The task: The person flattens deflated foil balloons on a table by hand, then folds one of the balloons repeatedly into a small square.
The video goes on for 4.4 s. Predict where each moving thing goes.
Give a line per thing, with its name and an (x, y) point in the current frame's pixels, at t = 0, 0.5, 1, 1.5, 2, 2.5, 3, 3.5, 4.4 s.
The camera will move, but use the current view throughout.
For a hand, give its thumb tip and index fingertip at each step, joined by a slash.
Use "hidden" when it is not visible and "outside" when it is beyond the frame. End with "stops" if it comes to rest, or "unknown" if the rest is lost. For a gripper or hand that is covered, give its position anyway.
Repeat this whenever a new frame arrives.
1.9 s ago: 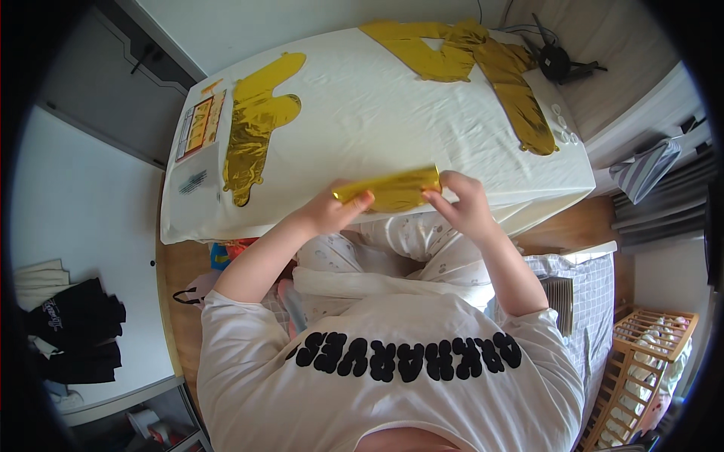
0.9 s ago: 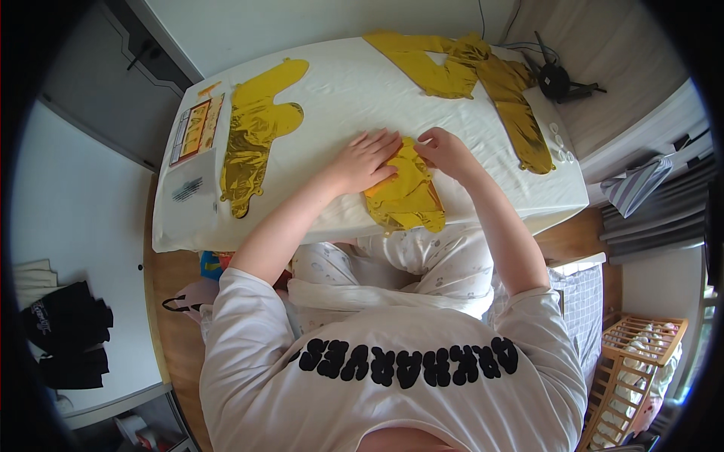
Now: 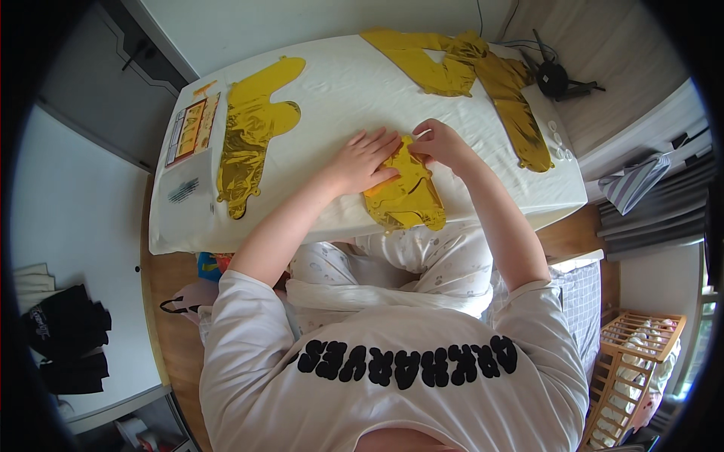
left hand: (393, 172)/(396, 138) (394, 173)/(397, 136) (402, 159)/(407, 134) (404, 163)/(407, 134) (405, 168)/(408, 134) unknown
right hand: (410, 148)/(414, 135) (410, 146)/(416, 136) (411, 145)/(416, 137) (411, 143)/(416, 135) (414, 156)/(416, 140) (425, 156)/(422, 146) (425, 166)/(415, 157) (431, 177)/(417, 168) (425, 175)/(417, 167)

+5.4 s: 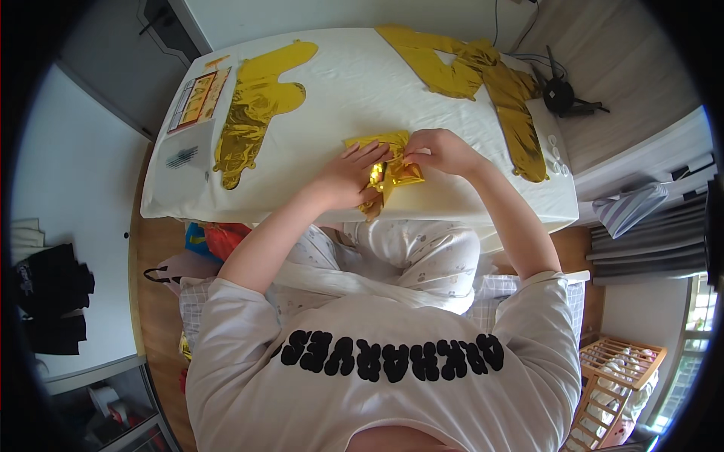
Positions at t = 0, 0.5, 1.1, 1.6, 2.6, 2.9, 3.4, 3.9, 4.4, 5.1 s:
left hand: (374, 190)/(390, 151) (376, 186)/(394, 157) (368, 146)/(380, 130) (374, 156)/(372, 124) (385, 148)/(382, 139) (377, 132)/(379, 132) (383, 173)/(385, 148) (376, 172)/(382, 157) (374, 178)/(386, 148) (365, 187)/(364, 161)
right hand: (412, 160)/(408, 154) (408, 159)/(406, 154) (410, 159)/(411, 155) (409, 158)/(404, 148) (405, 164)/(405, 157) (419, 175)/(413, 168) (423, 173)/(413, 167) (410, 164)/(405, 152) (406, 162)/(404, 153) (404, 163)/(404, 154)

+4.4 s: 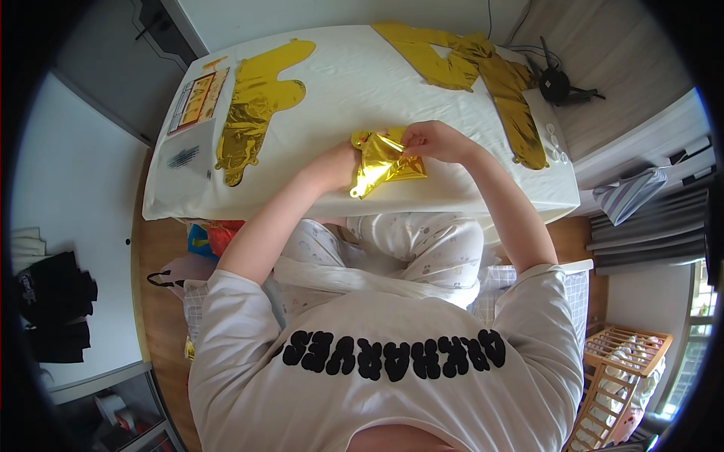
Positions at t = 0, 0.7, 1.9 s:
left hand: (376, 171)/(387, 141) (368, 179)/(366, 153) (374, 173)/(369, 153)

